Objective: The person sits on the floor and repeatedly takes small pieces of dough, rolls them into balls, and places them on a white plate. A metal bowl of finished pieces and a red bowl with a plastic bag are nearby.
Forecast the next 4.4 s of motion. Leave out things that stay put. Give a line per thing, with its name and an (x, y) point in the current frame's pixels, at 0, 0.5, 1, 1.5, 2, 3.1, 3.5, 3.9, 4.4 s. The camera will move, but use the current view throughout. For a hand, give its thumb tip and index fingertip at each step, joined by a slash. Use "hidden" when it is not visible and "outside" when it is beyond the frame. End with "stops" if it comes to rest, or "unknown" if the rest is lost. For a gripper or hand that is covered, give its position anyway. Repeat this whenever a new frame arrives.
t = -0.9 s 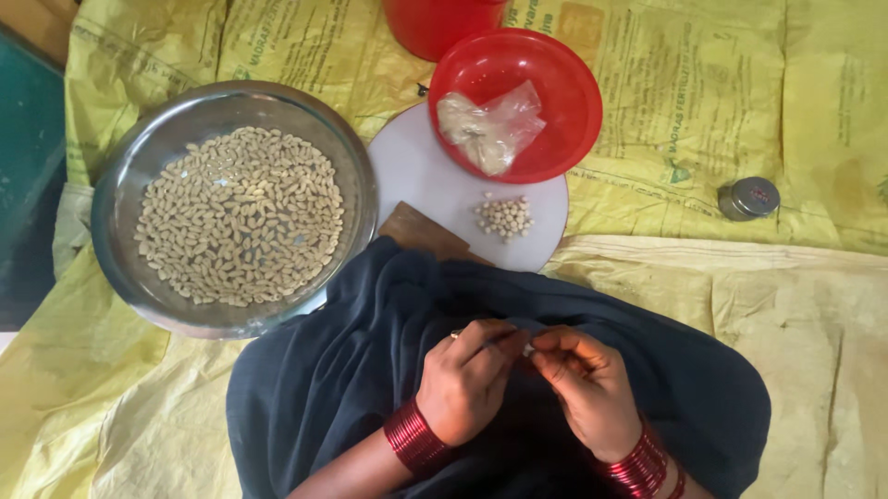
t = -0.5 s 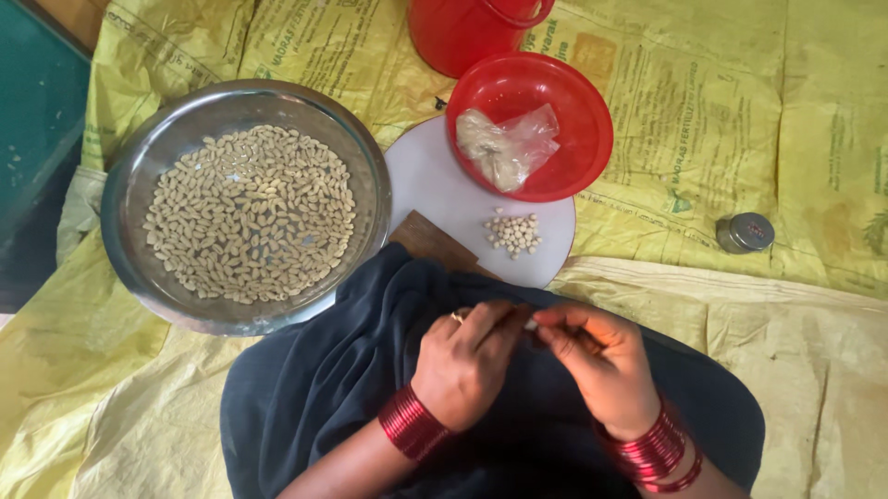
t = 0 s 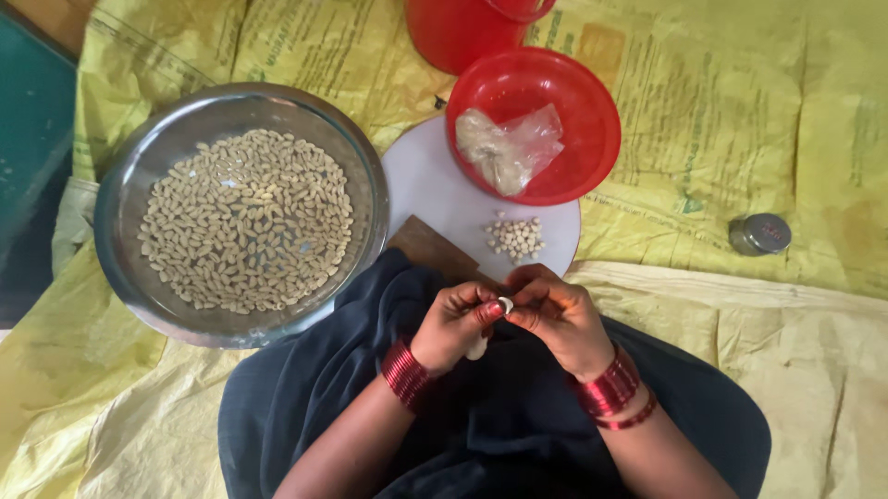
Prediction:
small dough piece: (505, 304) (500, 293) (496, 300) (503, 283) hidden hidden (492, 285) stops
larger dough lump: (476, 348) (470, 334) (461, 332) (463, 330) (464, 327) (471, 338) (462, 330) hidden hidden
left hand: (501, 303)/(501, 310) (494, 296)/(499, 304) (490, 300)/(491, 304) (484, 309)/(470, 310) (468, 281)/(474, 305) (462, 279)/(483, 279) (475, 284)/(478, 281) (485, 296)/(489, 286) (481, 297)/(485, 284)
right hand: (512, 311)/(514, 299) (502, 301)/(514, 256) (497, 304)/(502, 260) (501, 294)/(505, 278) (532, 264)/(534, 256) (502, 281)/(504, 279) (505, 290)/(498, 279) (504, 291)/(498, 288) (500, 297)/(495, 285)

